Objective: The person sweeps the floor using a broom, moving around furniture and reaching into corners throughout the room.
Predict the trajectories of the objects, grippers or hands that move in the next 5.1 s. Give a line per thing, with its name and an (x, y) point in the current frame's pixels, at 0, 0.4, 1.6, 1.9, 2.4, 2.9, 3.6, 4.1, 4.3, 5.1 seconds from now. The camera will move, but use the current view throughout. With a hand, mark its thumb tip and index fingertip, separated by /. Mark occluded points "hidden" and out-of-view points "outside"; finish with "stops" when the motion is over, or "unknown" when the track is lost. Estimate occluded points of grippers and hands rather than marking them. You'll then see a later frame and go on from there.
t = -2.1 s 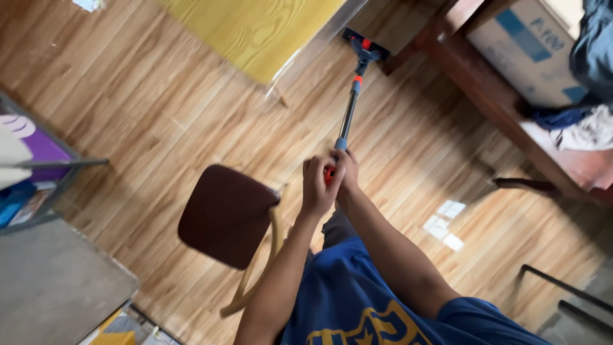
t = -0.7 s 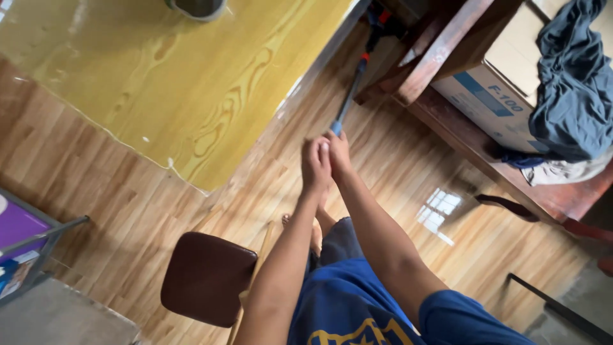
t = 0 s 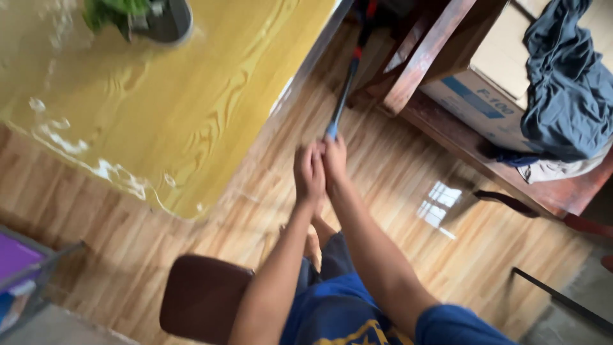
blue and red sponge mop: (357, 56) (353, 66) (329, 127) (303, 123) (288, 132) (295, 102) (297, 153) (298, 187) (310, 214) (298, 215)
wooden chair with brown padded seat: (209, 299) (209, 299) (209, 299) (209, 299) (209, 299) (209, 299) (209, 299) (209, 299) (211, 303) (231, 285)
left hand: (316, 151)/(321, 149) (323, 161)/(325, 161) (305, 260)/(299, 277) (313, 263)/(309, 269) (298, 268)/(298, 272) (294, 136)/(292, 137) (313, 244)/(310, 246) outside outside (267, 340)/outside
right hand: (326, 135)/(325, 134) (325, 147)/(325, 143) (298, 238)/(295, 224) (295, 241)/(294, 220) (287, 247)/(291, 235) (290, 115)/(293, 119) (314, 204)/(319, 202) (375, 270)/(383, 268) (401, 297)/(408, 290) (366, 293)/(368, 272)

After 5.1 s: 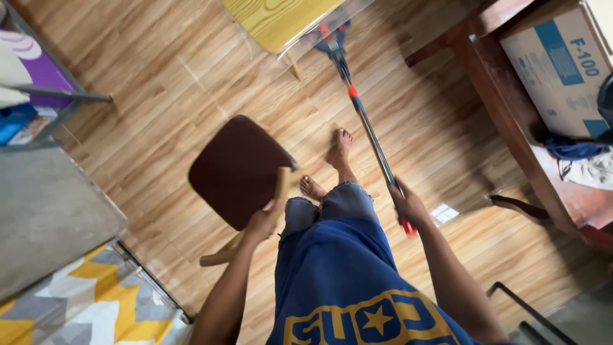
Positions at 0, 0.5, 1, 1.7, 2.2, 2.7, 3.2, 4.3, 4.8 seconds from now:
blue and red sponge mop: (353, 94) (407, 141) (467, 173) (474, 126) (481, 111) (440, 130) (351, 173) (249, 134) (179, 37)
wooden chair with brown padded seat: (241, 172) (311, 147) (357, 101) (353, 17) (344, 20) stops
left hand: (279, 199)/(273, 228) (365, 199)/(341, 218) (428, 148)/(392, 168) (452, 9)/(418, 42) (465, 45)/(459, 34) (384, 233)/(366, 235) (311, 302)/(285, 299) (140, 104)/(142, 107) outside
right hand: (390, 188)/(394, 177) (422, 252)/(425, 243) (438, 272)/(438, 266) (426, 214)/(427, 213) (426, 180)/(433, 175) (375, 180)/(380, 165) (330, 197)/(339, 187) (240, 142)/(247, 142) (154, 61)/(156, 60)

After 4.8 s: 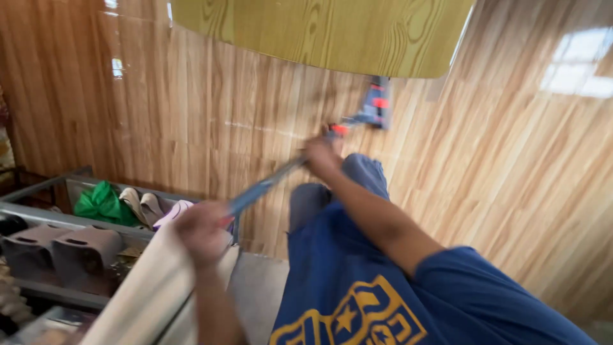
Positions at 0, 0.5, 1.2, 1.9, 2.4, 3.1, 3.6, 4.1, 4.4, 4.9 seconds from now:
blue and red sponge mop: (337, 131) (345, 123) (288, 145) (283, 168) (281, 160) (437, 152) (497, 146) (586, 120) (548, 89) outside
left hand: (217, 214)/(218, 217) (226, 142)/(228, 144) (113, 119)/(123, 119) (129, 161)/(134, 167) (81, 186)/(75, 210) (312, 174)/(326, 159) (383, 159)/(387, 150) (499, 150)/(487, 153) (448, 171)/(439, 178) (593, 102)/(572, 110)
right hand: (306, 160)/(307, 158) (311, 140)/(315, 122) (240, 144)/(248, 136) (212, 149)/(220, 155) (220, 162)/(221, 161) (354, 149)/(363, 153) (434, 132)/(425, 139) (488, 119)/(506, 127) (443, 123)/(487, 112) (534, 62)/(546, 60)

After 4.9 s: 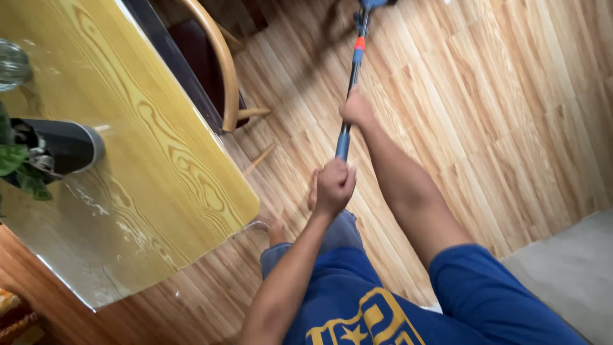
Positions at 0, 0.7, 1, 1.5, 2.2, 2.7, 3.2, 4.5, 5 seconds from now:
blue and red sponge mop: (360, 46) (304, 108) (370, 40) outside (432, 45) (332, 286) outside outside outside
left hand: (352, 170)/(346, 184) (223, 242)/(228, 264) (306, 149)/(303, 158) (475, 27)/(473, 38) (442, 141)/(438, 157) outside outside outside outside
right hand: (345, 105)/(355, 92) (267, 202)/(263, 192) (323, 127)/(324, 127) (463, 22)/(465, 15) (415, 112)/(423, 105) (379, 290)/(372, 292) (359, 330)/(345, 328) outside outside

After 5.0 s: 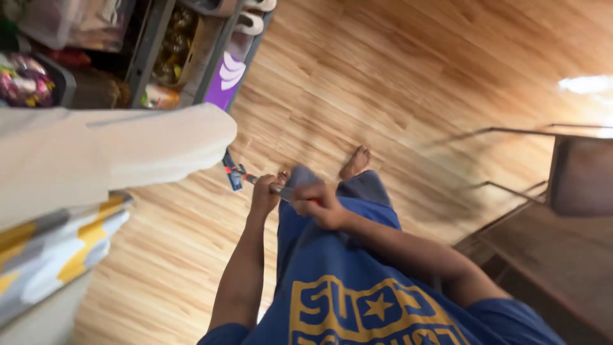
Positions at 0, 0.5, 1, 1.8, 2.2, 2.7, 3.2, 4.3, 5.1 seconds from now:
blue and red sponge mop: (251, 178) (312, 73) (277, 43) outside outside outside outside outside outside
left hand: (281, 180)/(276, 183) (373, 77)/(363, 79) (336, 58)/(327, 63) outside outside outside outside outside outside
right hand: (300, 204)/(307, 211) (439, 36)/(439, 46) (408, 7)/(396, 18) outside outside outside outside outside outside

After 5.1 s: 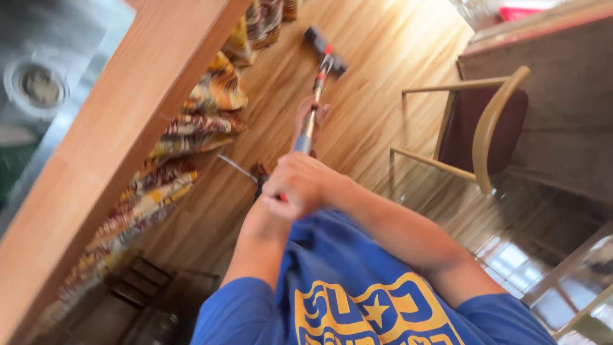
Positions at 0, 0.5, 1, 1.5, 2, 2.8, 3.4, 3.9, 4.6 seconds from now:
blue and red sponge mop: (318, 88) (345, 21) (274, 15) (393, 39) (406, 5) outside outside outside outside
left hand: (326, 107)/(319, 108) (342, 106)/(330, 106) (314, 83)/(297, 87) (361, 125)/(364, 124) (366, 85)/(368, 84) outside outside outside outside
right hand: (270, 202)/(285, 200) (294, 148)/(317, 150) (345, 50)/(338, 69) (417, 169)/(410, 174) (379, 110)/(412, 95) (424, 30)/(421, 40) outside outside outside

